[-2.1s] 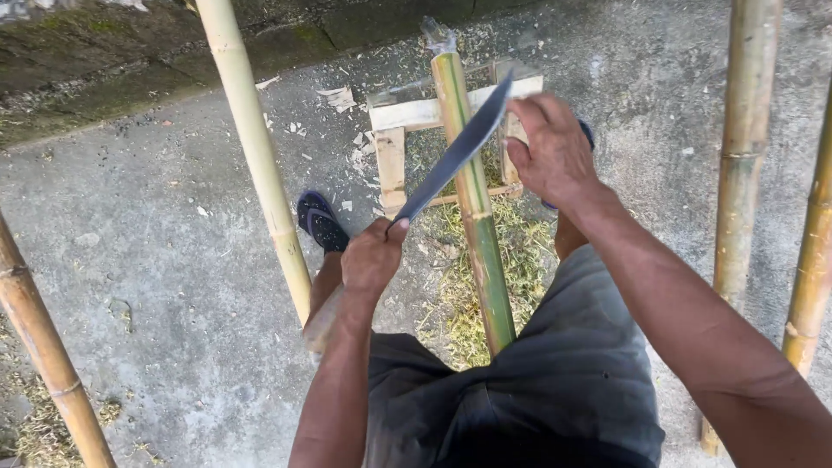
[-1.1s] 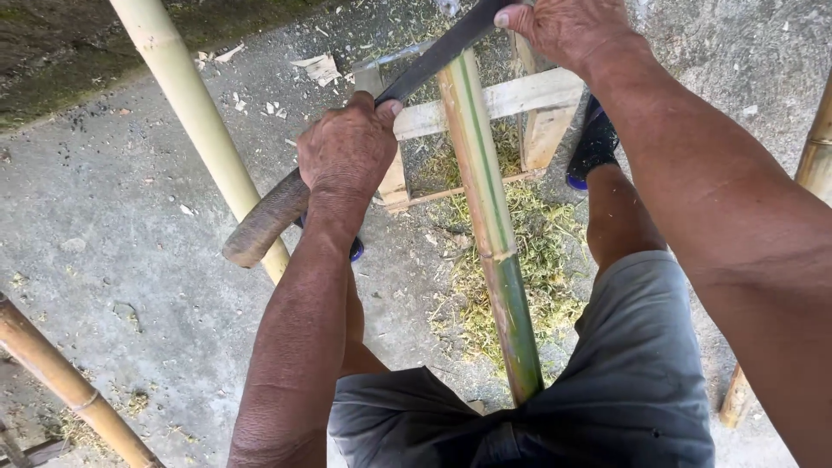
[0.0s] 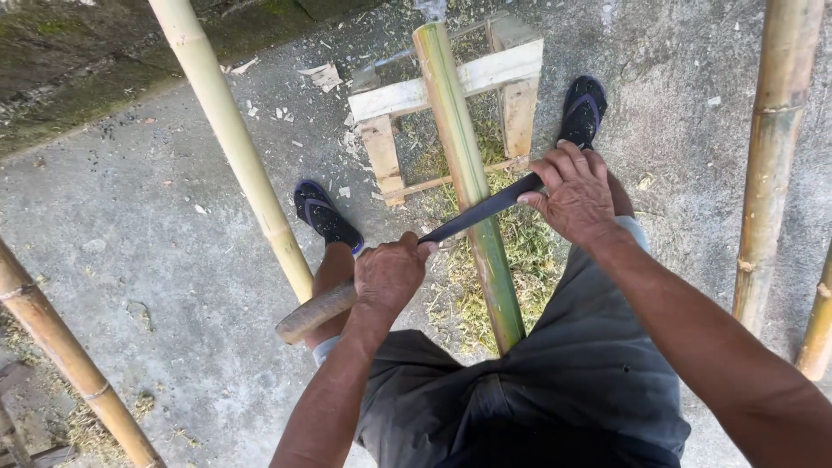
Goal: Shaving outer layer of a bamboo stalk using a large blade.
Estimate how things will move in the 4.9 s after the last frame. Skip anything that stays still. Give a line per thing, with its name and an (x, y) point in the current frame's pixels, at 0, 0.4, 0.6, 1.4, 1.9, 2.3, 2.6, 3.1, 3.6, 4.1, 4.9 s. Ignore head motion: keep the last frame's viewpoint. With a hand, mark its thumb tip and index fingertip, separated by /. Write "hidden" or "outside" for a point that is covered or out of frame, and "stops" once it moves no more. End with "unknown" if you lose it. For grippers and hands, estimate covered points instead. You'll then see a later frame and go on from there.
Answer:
machete with wooden handle: (426, 241) (389, 112) (372, 69) (374, 83) (368, 84) (374, 106) (383, 135) (395, 133) (417, 214) (392, 150) (413, 203)
left hand: (431, 244)/(410, 253) (390, 121)/(368, 142) (377, 69)/(352, 84) (378, 92)/(357, 111) (372, 88)/(354, 105) (369, 110)/(360, 123) (380, 136)/(366, 157) (394, 141)/(375, 153) (417, 224)/(398, 235) (394, 154)/(372, 167) (413, 214)/(392, 231)
right hand: (518, 201)/(531, 162) (481, 70)/(491, 31) (468, 18)/(484, 9) (468, 35)/outside (459, 36)/outside (444, 18)/outside (464, 66)/(474, 26) (473, 85)/(487, 38) (495, 174)/(514, 137) (475, 99)/(486, 57) (500, 166)/(517, 130)

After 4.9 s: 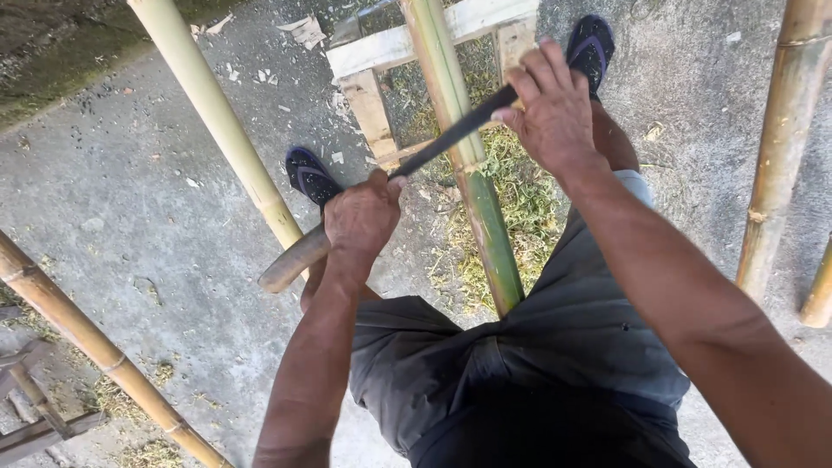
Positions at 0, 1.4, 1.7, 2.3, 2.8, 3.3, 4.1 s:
machete with wooden handle: (402, 172) (429, 202) (424, 185) (358, 95) (338, 49) (343, 68) (381, 193)
left hand: (401, 183)/(382, 203) (429, 214)/(406, 223) (428, 195)/(405, 209) (359, 100)/(341, 127) (335, 42)/(319, 65) (342, 70)/(325, 91) (381, 195)/(363, 212)
right hand: (494, 126)/(511, 84) (527, 157)/(532, 120) (519, 138)/(528, 100) (457, 28)/outside outside outside (478, 127)/(485, 99)

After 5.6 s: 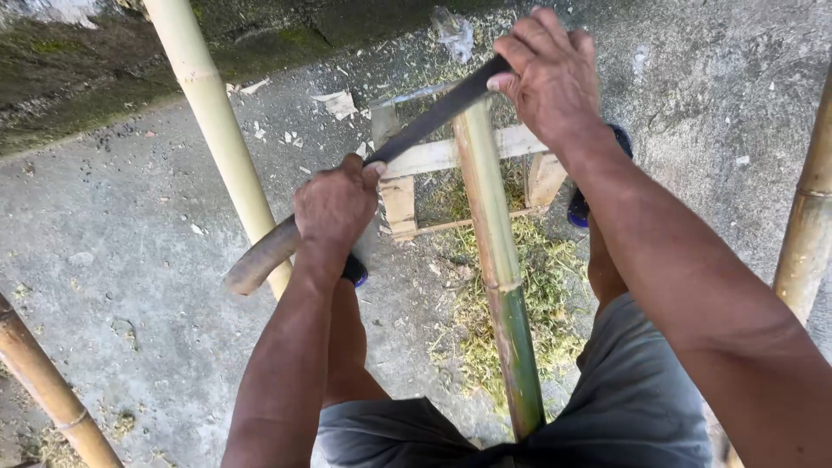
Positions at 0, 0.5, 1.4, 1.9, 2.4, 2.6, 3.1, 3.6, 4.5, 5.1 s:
machete with wooden handle: (381, 156) (382, 189) (400, 223) (406, 244) (437, 302) (420, 245) (430, 263) (443, 277) (434, 290) (413, 260)
left hand: (380, 171)/(359, 185) (382, 202)/(363, 220) (398, 231)/(381, 243) (409, 257)/(380, 271) (441, 307)/(410, 318) (429, 266)/(400, 277) (441, 280)/(413, 290) (459, 294)/(430, 304) (435, 303)/(407, 309) (417, 275)/(393, 285)
right hand: (492, 89)/(500, 59) (489, 115)/(497, 92) (502, 151)/(508, 124) (517, 179)/(525, 159) (537, 242)/(548, 216) (519, 195)/(529, 175) (529, 218)/(540, 199) (531, 227)/(541, 207) (539, 238)/(546, 218) (521, 202)/(525, 180)

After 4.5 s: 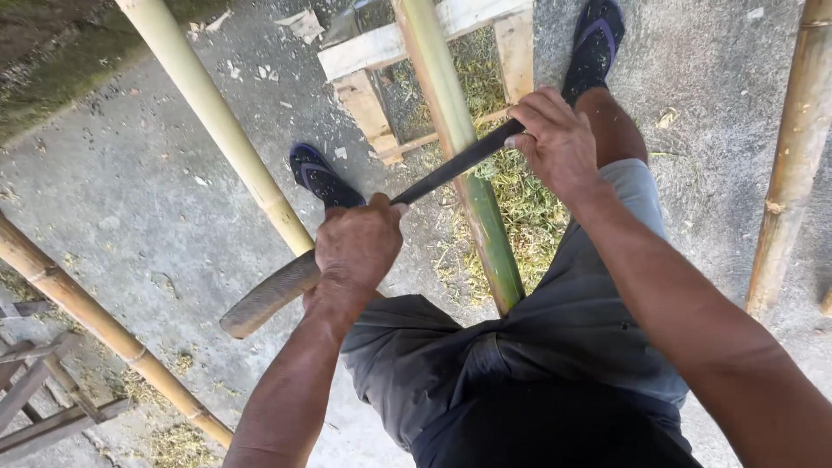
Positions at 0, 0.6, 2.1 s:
machete with wooden handle: (400, 200) (375, 173) (406, 263)
left hand: (398, 210)/(375, 222) (377, 184)/(359, 200) (406, 262)/(387, 263)
right hand: (504, 136)/(508, 113) (480, 100)/(481, 74) (619, 209)/(655, 179)

